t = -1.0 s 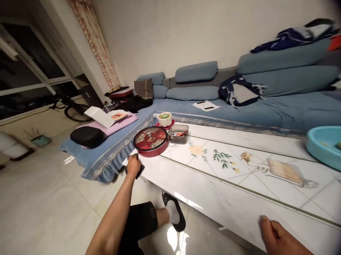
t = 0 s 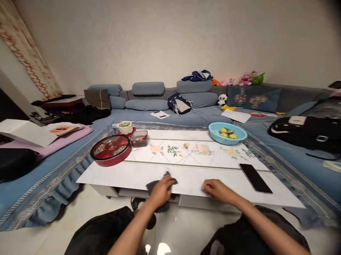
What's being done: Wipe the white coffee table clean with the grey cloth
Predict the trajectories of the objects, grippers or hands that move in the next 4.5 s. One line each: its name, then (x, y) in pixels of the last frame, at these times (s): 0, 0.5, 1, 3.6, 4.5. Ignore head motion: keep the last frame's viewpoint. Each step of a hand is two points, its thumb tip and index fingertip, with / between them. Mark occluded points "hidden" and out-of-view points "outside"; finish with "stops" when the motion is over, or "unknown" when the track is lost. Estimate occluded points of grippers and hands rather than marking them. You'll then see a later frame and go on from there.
grey cloth: (159, 190) (174, 175) (172, 172) (176, 174) (128, 182)
left hand: (166, 186)/(173, 179) (182, 167)/(180, 157) (97, 194)/(95, 179) unknown
right hand: (203, 185)/(208, 193) (214, 182)/(209, 185) (160, 179)/(159, 171) (176, 187)/(172, 180) (135, 190)/(126, 191)

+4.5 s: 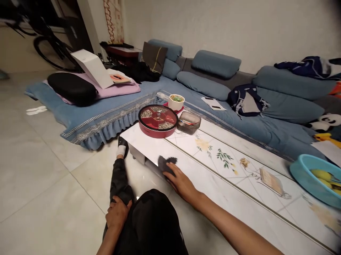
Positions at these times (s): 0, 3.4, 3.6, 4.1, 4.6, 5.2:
grey cloth: (166, 165) (219, 154) (197, 160) (198, 145) (209, 140) (179, 143)
left hand: (128, 199)/(113, 197) (140, 155)/(134, 140) (139, 173)/(132, 157) unknown
right hand: (171, 179)/(162, 173) (211, 156)/(216, 150) (194, 165)/(196, 153) (192, 147)/(194, 140) (207, 143)/(209, 137) (179, 146)/(178, 138)

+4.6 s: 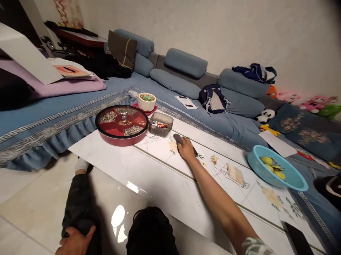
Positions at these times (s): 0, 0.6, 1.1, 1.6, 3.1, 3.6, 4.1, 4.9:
grey cloth: (181, 141) (150, 148) (132, 183) (74, 156) (163, 177) (219, 204) (210, 196) (190, 161)
left hand: (89, 234)/(76, 230) (88, 225)/(69, 230) (88, 228)/(67, 230) (86, 228)/(63, 232) (83, 233)/(59, 236) unknown
right hand: (180, 144)/(182, 138) (149, 153)/(148, 143) (134, 193)/(120, 181) (76, 165)/(66, 154) (151, 179)/(158, 167) (211, 201)/(215, 191) (208, 199)/(206, 185) (185, 164)/(186, 155)

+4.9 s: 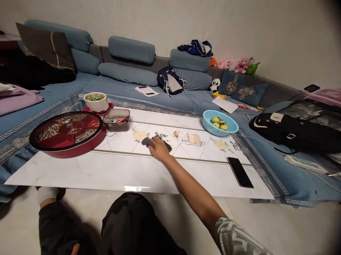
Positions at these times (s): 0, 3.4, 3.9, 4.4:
grey cloth: (153, 143) (176, 143) (194, 158) (220, 178)
right hand: (148, 148)/(149, 140) (179, 150)/(178, 143) (196, 163)/(195, 154) (213, 184)/(210, 170)

